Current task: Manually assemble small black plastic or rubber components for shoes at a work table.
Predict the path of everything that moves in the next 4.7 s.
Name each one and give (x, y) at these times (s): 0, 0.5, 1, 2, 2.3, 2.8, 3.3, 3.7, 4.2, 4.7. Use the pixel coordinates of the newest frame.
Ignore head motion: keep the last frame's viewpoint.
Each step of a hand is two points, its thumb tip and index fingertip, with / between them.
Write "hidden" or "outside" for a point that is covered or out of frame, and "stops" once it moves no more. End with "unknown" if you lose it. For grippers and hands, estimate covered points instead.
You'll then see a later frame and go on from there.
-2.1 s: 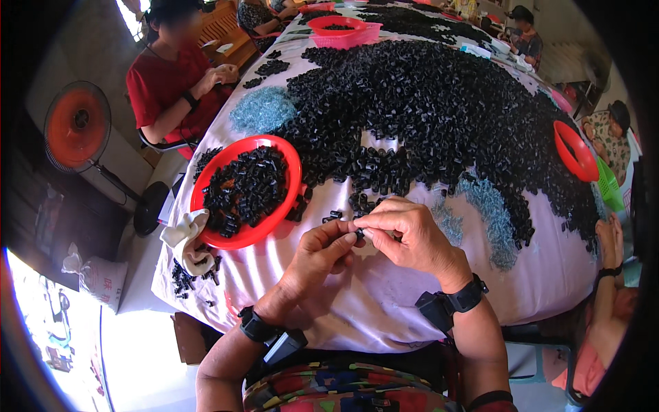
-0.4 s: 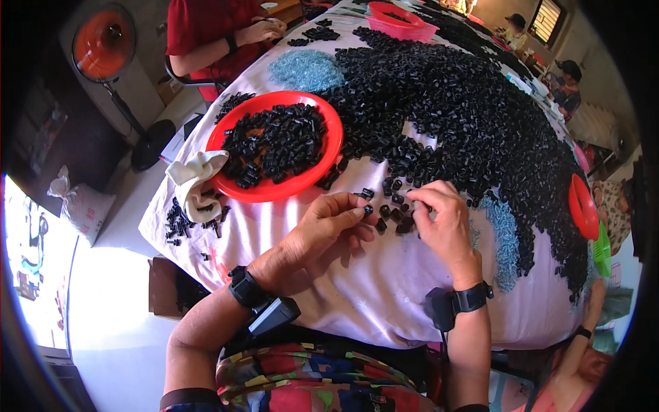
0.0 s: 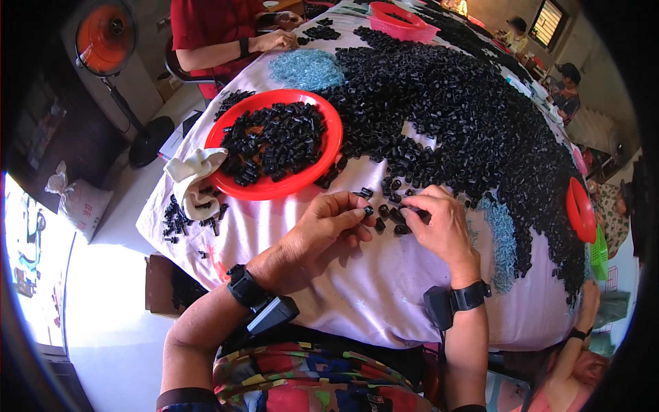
small black plastic shell: (369, 211) (372, 214) (374, 216) (375, 215) (375, 217) (372, 218) (373, 222) (375, 224) (377, 220) (378, 218)
small black plastic insert: hidden (417, 207) (382, 214) (382, 214) (381, 216) (377, 217) stops
left hand: (364, 211)/(368, 209) (367, 214)/(376, 212) (370, 217)/(379, 214) (370, 219)/(377, 215) (371, 218)/(378, 214) (372, 221)/(377, 216) (371, 227)/(376, 224) (370, 230)/(375, 227) (375, 225)/(376, 225) (376, 219)/(379, 223)
right hand: (408, 211)/(408, 204) (409, 205)/(412, 202) (390, 216)/(379, 200) (389, 211)/(383, 200) (389, 211)/(384, 202) (385, 219)/(384, 210) (386, 221)/(386, 217) (384, 226)/(382, 218) (383, 225)/(381, 212) (376, 231)/(379, 212)

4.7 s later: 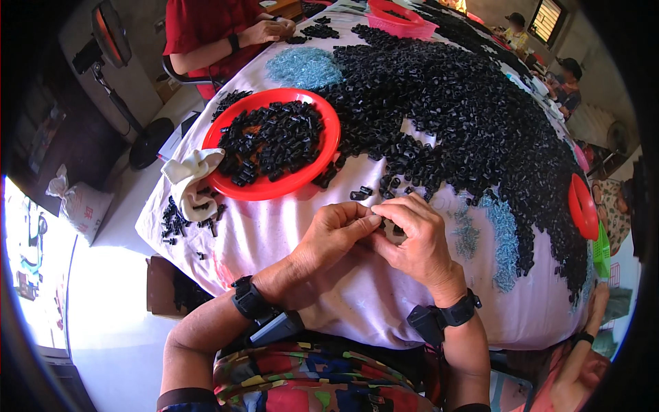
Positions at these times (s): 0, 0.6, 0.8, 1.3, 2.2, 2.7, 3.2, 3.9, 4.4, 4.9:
left hand: (376, 218)/(379, 222) (373, 211)/(385, 219) (372, 220)/(385, 231) (371, 219)/(383, 233) (372, 221)/(381, 220) (365, 222)/(366, 222) (368, 206)/(372, 206) (371, 210)/(380, 222) (369, 211)/(377, 232) (370, 208)/(386, 225)
right hand: (376, 230)/(378, 211) (372, 229)/(374, 199) (377, 232)/(375, 205) (375, 231)/(375, 208) (385, 218)/(376, 206) (380, 219)/(375, 210) (379, 218)/(377, 194) (376, 226)/(375, 199) stops

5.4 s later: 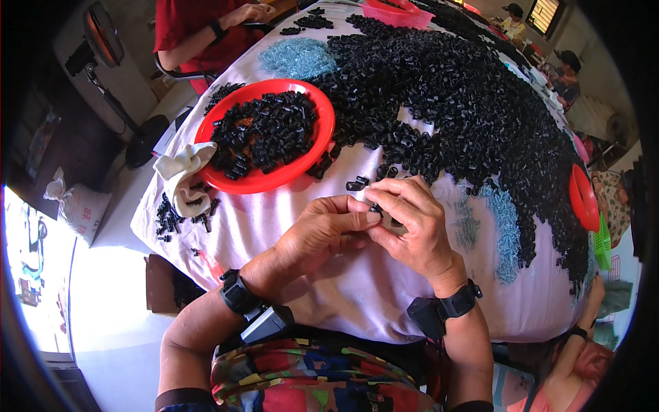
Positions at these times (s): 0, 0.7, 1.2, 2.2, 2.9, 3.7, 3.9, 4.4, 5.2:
small black plastic shell: (354, 186) (354, 186) (354, 186) hidden (363, 201) (379, 206) (381, 199) (380, 197) (379, 204)
left hand: (367, 210)/(375, 212) (373, 211)/(381, 220) (273, 133)/(293, 130) (372, 238)/(387, 209) (363, 210)/(369, 189) (368, 199)/(383, 198) (367, 196)/(380, 196) (369, 197)/(381, 186) (380, 213)/(382, 201)
right hand: (374, 223)/(370, 192) (378, 221)/(373, 187) (394, 196)/(395, 189) (433, 208)/(434, 208) (420, 196)/(419, 191) (396, 202)/(396, 194) (396, 202)/(396, 196) (394, 201)/(396, 195) (393, 206)/(390, 198)

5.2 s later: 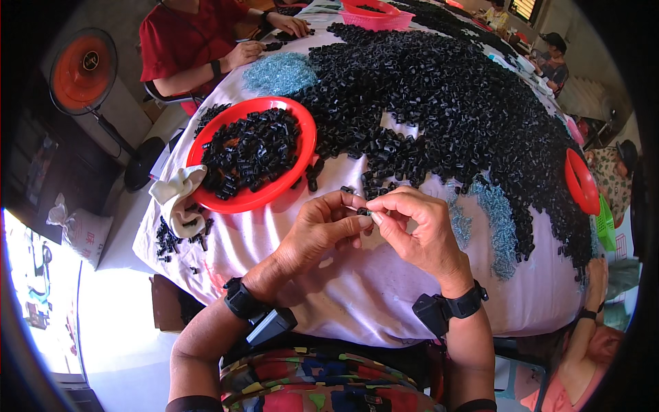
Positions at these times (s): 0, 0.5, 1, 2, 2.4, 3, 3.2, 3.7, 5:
small black plastic shell: (364, 212) (366, 214) (369, 211) (347, 201) (338, 200) (348, 203) (359, 209) (362, 213) (363, 220)
small black plastic insert: hidden hidden hidden hidden hidden (384, 192) (378, 200) (368, 210) (367, 222)
left hand: (366, 221)/(368, 209) (360, 217)/(365, 211) (361, 213)/(371, 213) (336, 195)/(350, 204) (330, 196)/(342, 204) (339, 203)/(349, 207) (349, 211)/(358, 212) (355, 216)/(366, 212) (361, 223)/(365, 219)
right hand: (377, 213)/(374, 206) (381, 215)/(377, 205) (383, 214)/(373, 203) (401, 199)/(393, 184) (387, 194)/(377, 184) (391, 196)/(385, 187) (384, 202)/(374, 192) (373, 215)/(365, 201) (372, 219)/(373, 212)

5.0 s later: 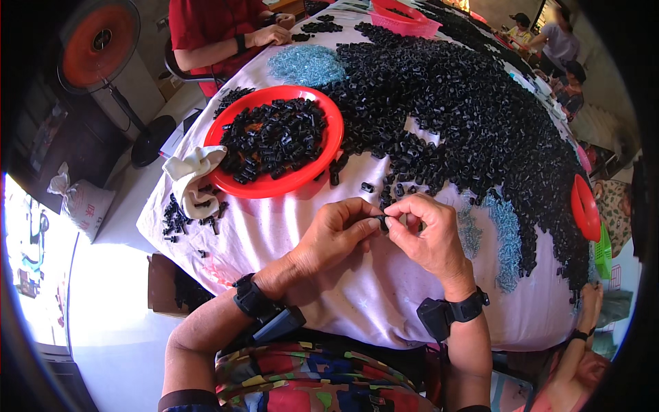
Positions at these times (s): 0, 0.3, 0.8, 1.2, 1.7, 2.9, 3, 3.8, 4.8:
left hand: (380, 222)/(382, 219) (377, 228)/(378, 227) (377, 222)/(381, 219) (378, 215)/(381, 220) (380, 214)/(385, 218) (374, 212)/(386, 224) (375, 212)/(387, 225) (375, 205)/(388, 220) (370, 211)/(390, 220)
right hand: (391, 219)/(393, 213) (391, 224)/(394, 220) (388, 220)/(386, 210) (383, 229)/(382, 204) (381, 231)/(380, 203) (383, 222)/(382, 200) (383, 221)/(382, 200) (373, 225)/(375, 194) (376, 227)/(379, 198)

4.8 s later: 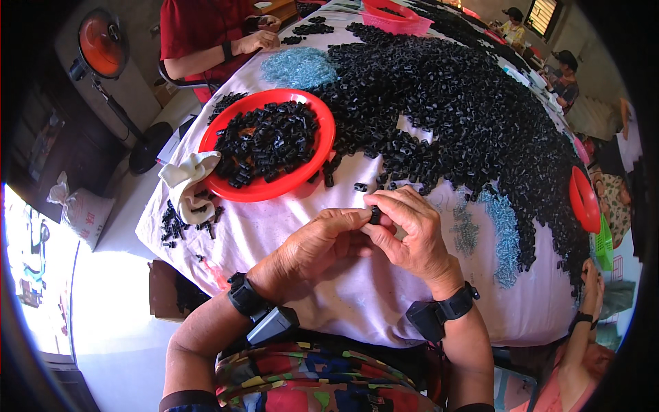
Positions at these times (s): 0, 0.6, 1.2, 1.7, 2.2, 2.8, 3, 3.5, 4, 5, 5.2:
small black plastic shell: (360, 187) (360, 187) (360, 187) (360, 187) (362, 189) (369, 200) (372, 204) (380, 216) (382, 217) (347, 197) (352, 197)
left hand: (363, 211)/(384, 219) (366, 211)/(376, 217) (361, 193)/(371, 201) (319, 154)/(333, 151) (364, 200)/(366, 184) (363, 204)/(362, 202) (369, 205)/(376, 208) (383, 223)/(389, 219) (380, 222)/(385, 218) (344, 193)/(352, 201) (349, 197)/(356, 202)
right hand: (370, 226)/(371, 198) (374, 224)/(374, 196) (381, 217)/(389, 180) (413, 195)/(412, 185) (446, 192)/(445, 195) (437, 205)/(434, 201) (424, 196)/(424, 188) (390, 214)/(385, 208) (393, 213)/(386, 207) (406, 209)/(400, 197) (393, 212)/(386, 201)

